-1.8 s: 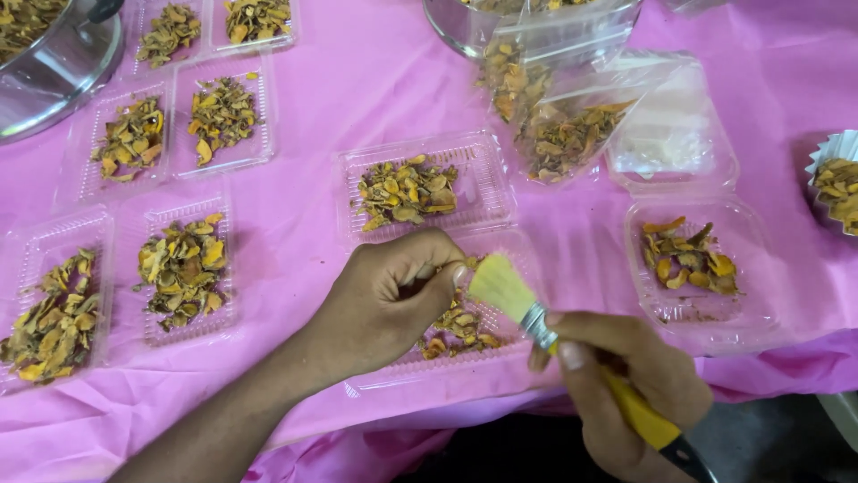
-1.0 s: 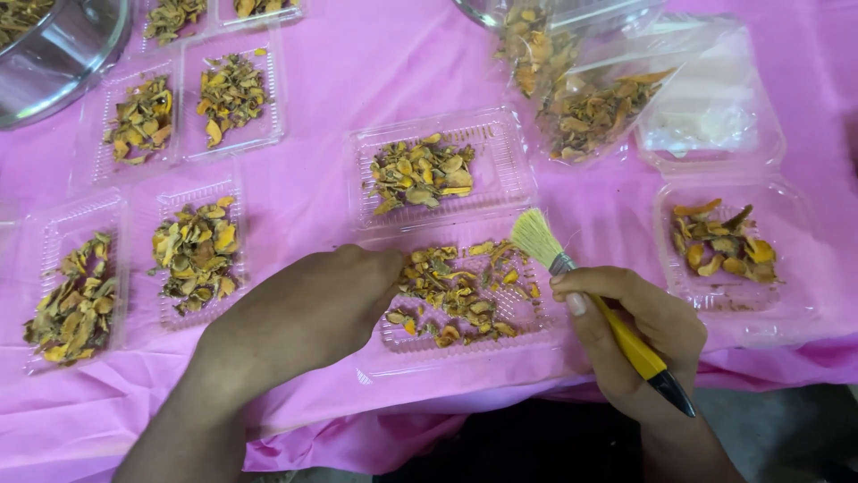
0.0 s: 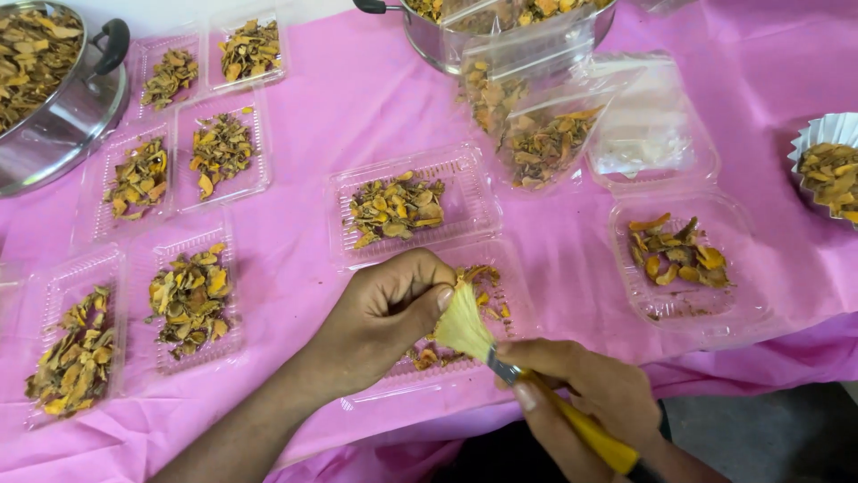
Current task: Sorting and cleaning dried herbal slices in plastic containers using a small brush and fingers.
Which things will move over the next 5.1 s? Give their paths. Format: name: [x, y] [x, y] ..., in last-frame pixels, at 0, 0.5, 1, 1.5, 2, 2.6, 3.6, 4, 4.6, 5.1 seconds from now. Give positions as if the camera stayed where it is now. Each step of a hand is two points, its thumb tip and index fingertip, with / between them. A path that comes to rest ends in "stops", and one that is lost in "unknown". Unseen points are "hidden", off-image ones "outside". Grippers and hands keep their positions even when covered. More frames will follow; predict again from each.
small yellow-handled brush: [552, 397] [565, 317] [774, 260] [783, 290] [792, 323] [541, 394] [532, 302] [529, 305] [529, 299] [617, 362]
small dried herbal slice: [456, 284] [472, 312] hidden hidden hidden hidden hidden hidden hidden hidden
small dried herbal slice: hidden hidden hidden hidden hidden [452, 285] [466, 300] [464, 295] [455, 286] [453, 286]
left hand: [451, 293]/[452, 308] [461, 315]/[460, 329] [395, 356]/[383, 353] [376, 329]/[361, 349] [362, 320]/[362, 335] [447, 298]/[439, 316] [459, 312]/[461, 317] [453, 290]/[460, 305] [447, 297]/[439, 307] [445, 296]/[435, 308]
right hand: [536, 384]/[519, 351] [528, 316]/[505, 300] [689, 247]/[713, 250] [750, 262]/[729, 271] [762, 309]/[738, 311] [535, 378]/[513, 347] [479, 310]/[477, 289] [484, 308]/[481, 300] [512, 306]/[493, 275] [605, 360]/[557, 318]

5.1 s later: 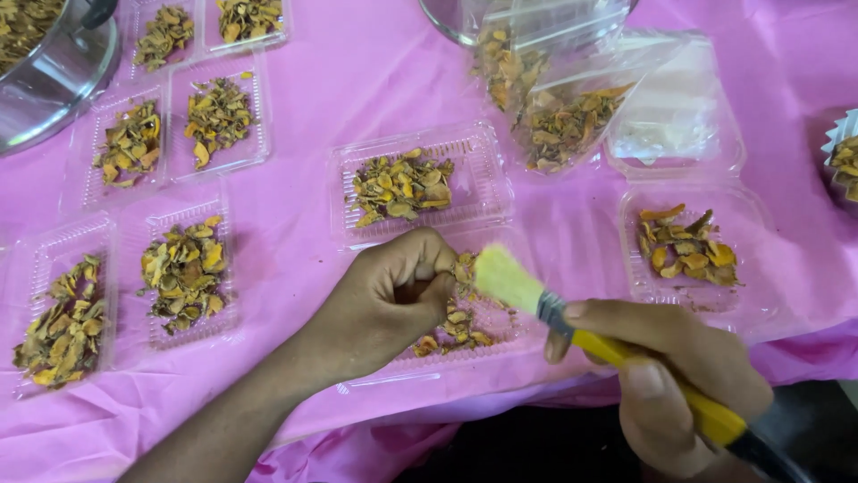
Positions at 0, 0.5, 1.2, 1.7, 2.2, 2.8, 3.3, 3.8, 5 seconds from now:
small yellow-handled brush: [635, 365] [521, 284] [812, 256] [704, 286] [664, 294] [598, 299] [562, 273] [532, 276] [577, 365]
small dried herbal slice: [457, 274] [468, 291] hidden hidden hidden hidden hidden hidden hidden
yellow dried herbal slice: hidden hidden hidden hidden hidden hidden [498, 284] [484, 298] [453, 259]
left hand: [448, 284]/[438, 297] [460, 295]/[456, 308] [369, 307]/[407, 306] [385, 304]/[411, 302] [446, 287]/[453, 286] [469, 303]/[489, 288] [475, 303]/[491, 293] [472, 297]/[490, 302] [443, 275]/[435, 285]
right hand: [623, 363]/[570, 314] [480, 302]/[483, 289] [752, 243]/[747, 242] [654, 279]/[650, 279] [618, 292]/[613, 294] [556, 311]/[544, 293] [506, 292]/[510, 278] [492, 295]/[478, 286] [561, 351]/[539, 324]

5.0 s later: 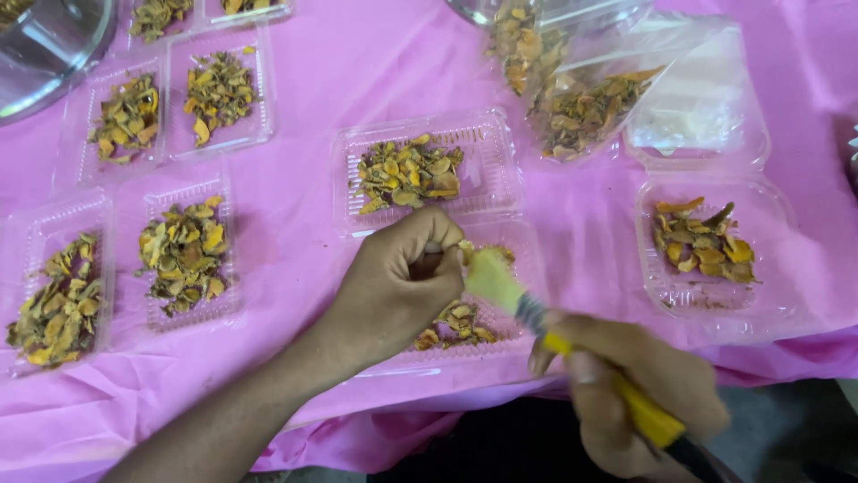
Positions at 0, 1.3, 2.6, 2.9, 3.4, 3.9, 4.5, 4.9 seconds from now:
small yellow-handled brush: [594, 365] [538, 293] [631, 361] [600, 372] [537, 276] [816, 262] [615, 303] [549, 309]
yellow dried herbal slice: [465, 250] [492, 284] [478, 271] [469, 272] [482, 280] [736, 238] hidden hidden
left hand: [454, 266]/[446, 276] [485, 286]/[487, 294] [469, 295]/[457, 300] [468, 288]/[461, 294] [481, 290]/[477, 306] [372, 293]/[418, 285] [464, 303]/[469, 302] [484, 311]/[493, 299]
right hand: [578, 350]/[555, 321] [498, 299]/[499, 292] [627, 389]/[589, 335] [602, 374]/[568, 358] [492, 296]/[497, 276] [735, 249]/[758, 241] [582, 318]/[569, 302] [503, 310]/[513, 293]

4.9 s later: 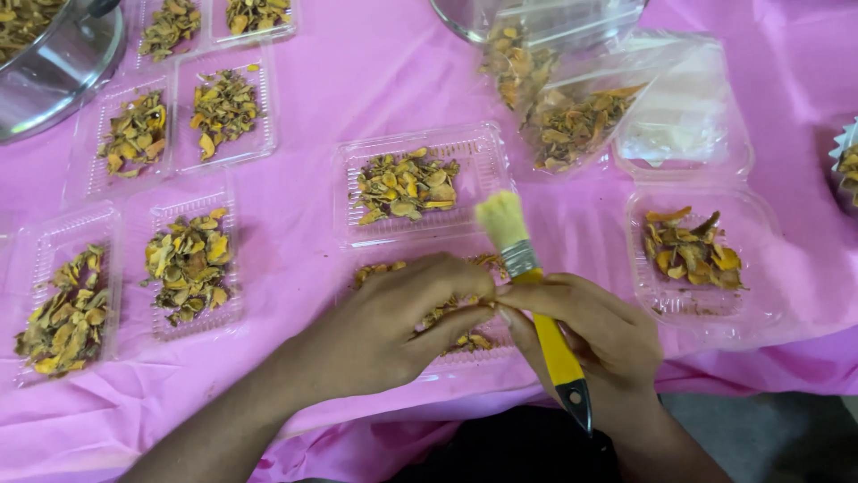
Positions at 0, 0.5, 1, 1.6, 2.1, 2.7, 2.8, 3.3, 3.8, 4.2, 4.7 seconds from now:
small yellow-handled brush: [540, 311] [532, 290] [515, 288] [600, 361] [568, 367] [538, 285] [543, 281] [534, 292] [529, 298] [591, 374] [581, 307]
orange dried herbal slice: [489, 303] [483, 278] [470, 268] [464, 260] [455, 252] [479, 285] [485, 287] [477, 296] [474, 303] [461, 277] [464, 276]
left hand: [478, 314]/[488, 302] [475, 284]/[481, 299] [467, 273]/[465, 290] [454, 274]/[437, 288] [449, 262]/[444, 276] [469, 304]/[464, 313] [474, 300]/[470, 310] [475, 296]/[475, 306] [475, 311]/[468, 312] [459, 304]/[441, 297] [451, 292]/[441, 297]
right hand: [497, 313]/[506, 296] [487, 300]/[501, 284] [480, 294]/[480, 286] [589, 376]/[561, 344] [557, 370]/[534, 331] [486, 298]/[484, 274] [490, 293]/[494, 281] [491, 308]/[487, 301] [483, 303]/[481, 304] [599, 375]/[555, 369] [549, 301]/[523, 285]

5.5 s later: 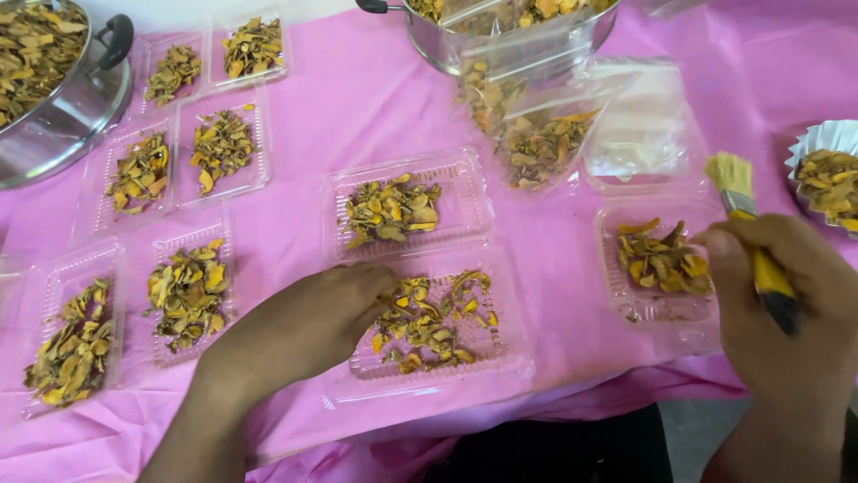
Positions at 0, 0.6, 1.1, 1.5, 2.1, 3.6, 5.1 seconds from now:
small yellow-handled brush: [755, 244] [677, 372] [622, 464] [617, 436] [590, 419] [532, 284] [487, 311]
small dried herbal slice: hidden hidden hidden hidden hidden [472, 290] [442, 310]
left hand: [390, 306]/[385, 319] [397, 298]/[373, 317] [374, 303]/[383, 306] [351, 312]/[377, 299] [350, 313]/[374, 308] [455, 298]/[456, 273] [440, 302]/[431, 327]

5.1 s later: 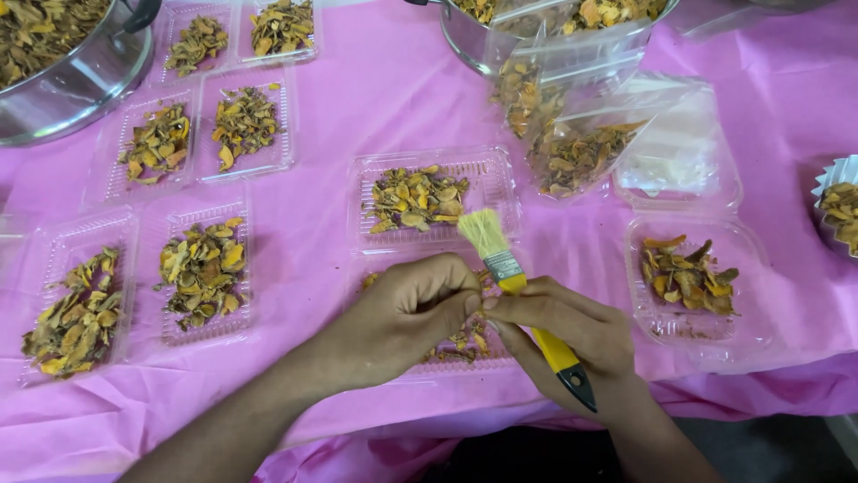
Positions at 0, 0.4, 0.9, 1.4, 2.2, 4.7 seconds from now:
small yellow-handled brush: [530, 310] [531, 310] [632, 377] [520, 303] [529, 303] hidden
small dried herbal slice: [481, 306] [479, 304] [475, 280] [474, 291] [484, 286] hidden
left hand: [480, 298]/[468, 322] [472, 305]/[472, 316] [463, 292]/[452, 306] [470, 290]/[463, 313] [478, 294]/[475, 311] [398, 321]/[393, 332]
right hand: [489, 321]/[487, 310] [494, 322]/[495, 309] [594, 341]/[558, 379] [472, 319]/[479, 289] [497, 299]/[491, 274] unknown

